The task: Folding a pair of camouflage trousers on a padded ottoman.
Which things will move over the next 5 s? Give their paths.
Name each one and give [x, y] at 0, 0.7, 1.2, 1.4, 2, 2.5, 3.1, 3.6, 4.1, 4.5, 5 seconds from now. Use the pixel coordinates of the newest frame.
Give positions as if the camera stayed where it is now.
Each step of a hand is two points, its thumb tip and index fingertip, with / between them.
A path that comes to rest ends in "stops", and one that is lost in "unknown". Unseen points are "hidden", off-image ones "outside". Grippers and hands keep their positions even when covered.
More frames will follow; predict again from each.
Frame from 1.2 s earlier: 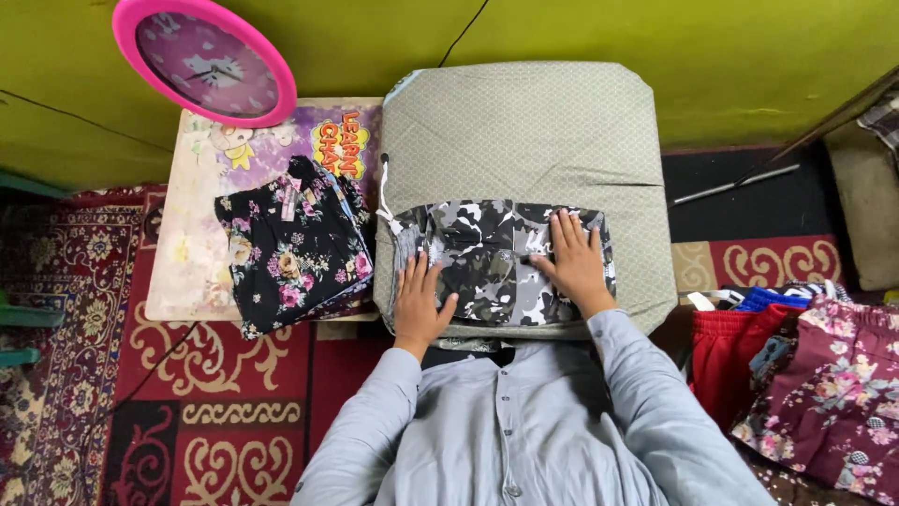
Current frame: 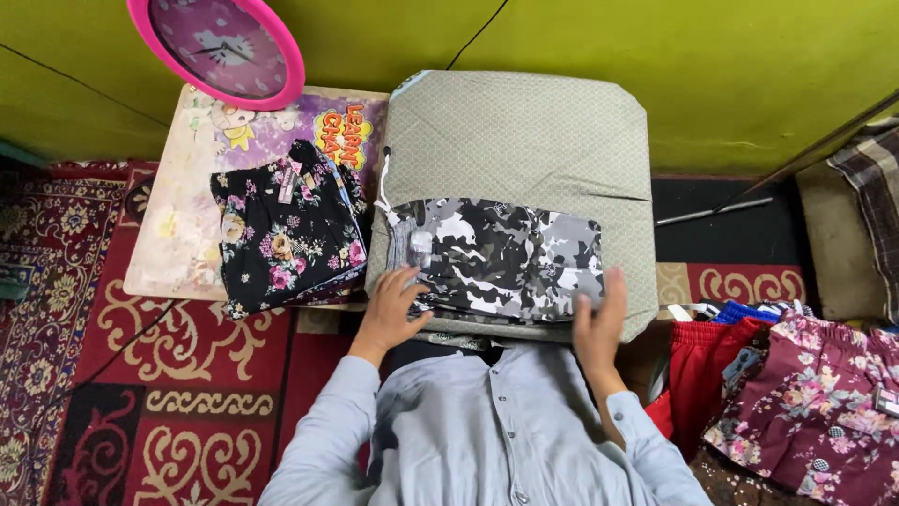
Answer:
camouflage trousers: [494, 261] [497, 261] [512, 254] [497, 258] stops
left hand: [432, 314]/[428, 289] [425, 275]/[431, 263] [417, 179]/[408, 157] [452, 225]/[440, 193] [469, 281]/[456, 240] [468, 279]/[456, 239] [471, 281]/[456, 242] [437, 256]/[419, 220] [465, 295]/[444, 235] stops
right hand: [580, 297]/[607, 271] [529, 324]/[529, 278] [630, 205]/[643, 187] [542, 230]/[558, 204] [541, 262]/[567, 231] [538, 228]/[560, 198] [588, 304]/[583, 294] [480, 302]/[459, 302] [478, 275]/[492, 235] [463, 239]/[486, 201] [561, 276]/[604, 253]

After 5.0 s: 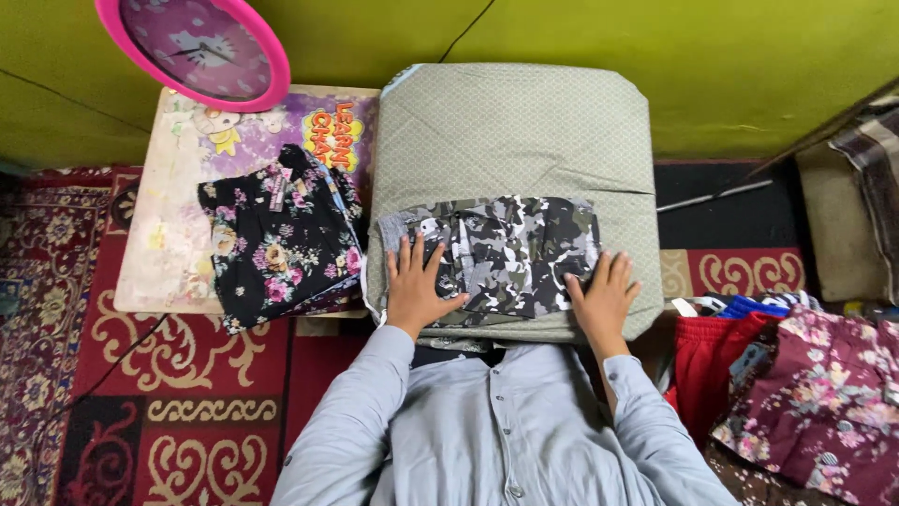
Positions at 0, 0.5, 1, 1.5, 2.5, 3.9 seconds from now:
camouflage trousers: [492, 261] [465, 264] [459, 263] [463, 265] [492, 267] [486, 266]
left hand: [465, 300]/[442, 244] [464, 300]/[444, 246] [471, 258]/[465, 223] [523, 213]/[526, 219] [444, 346]/[441, 335] [445, 283]/[416, 258]
right hand: [564, 277]/[607, 252] [499, 299]/[494, 262] [487, 299]/[500, 260] [491, 303]/[507, 263] [554, 328]/[532, 320] [519, 270]/[549, 237]

